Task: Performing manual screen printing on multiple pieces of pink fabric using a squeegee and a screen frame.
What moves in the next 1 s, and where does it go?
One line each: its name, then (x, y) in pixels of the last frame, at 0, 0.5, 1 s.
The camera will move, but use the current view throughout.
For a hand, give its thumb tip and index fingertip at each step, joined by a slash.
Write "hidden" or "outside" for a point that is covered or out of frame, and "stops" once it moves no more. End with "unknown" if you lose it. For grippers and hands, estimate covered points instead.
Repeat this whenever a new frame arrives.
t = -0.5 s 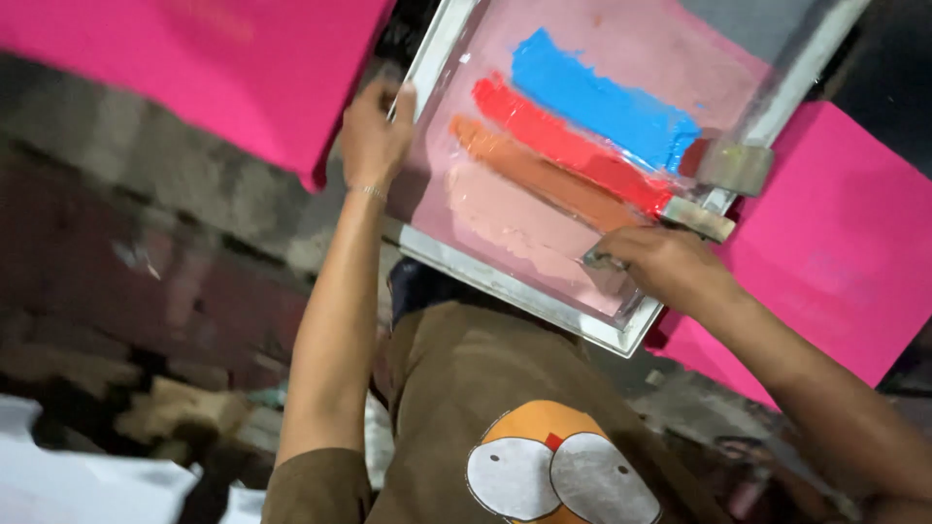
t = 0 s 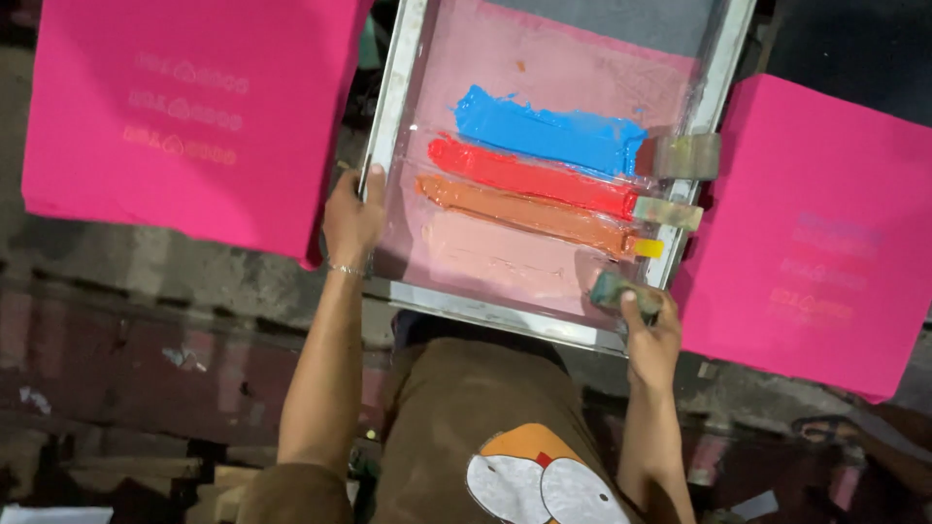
metal screen printing frame: (542, 138) (564, 127) (559, 129)
small green squeegee: (623, 295) (639, 284) (631, 284)
left hand: (376, 166)/(371, 181) (381, 175)/(380, 179) (393, 182)/(384, 182)
right hand: (632, 294)/(643, 290) (653, 286)/(660, 283) (642, 286)/(647, 283)

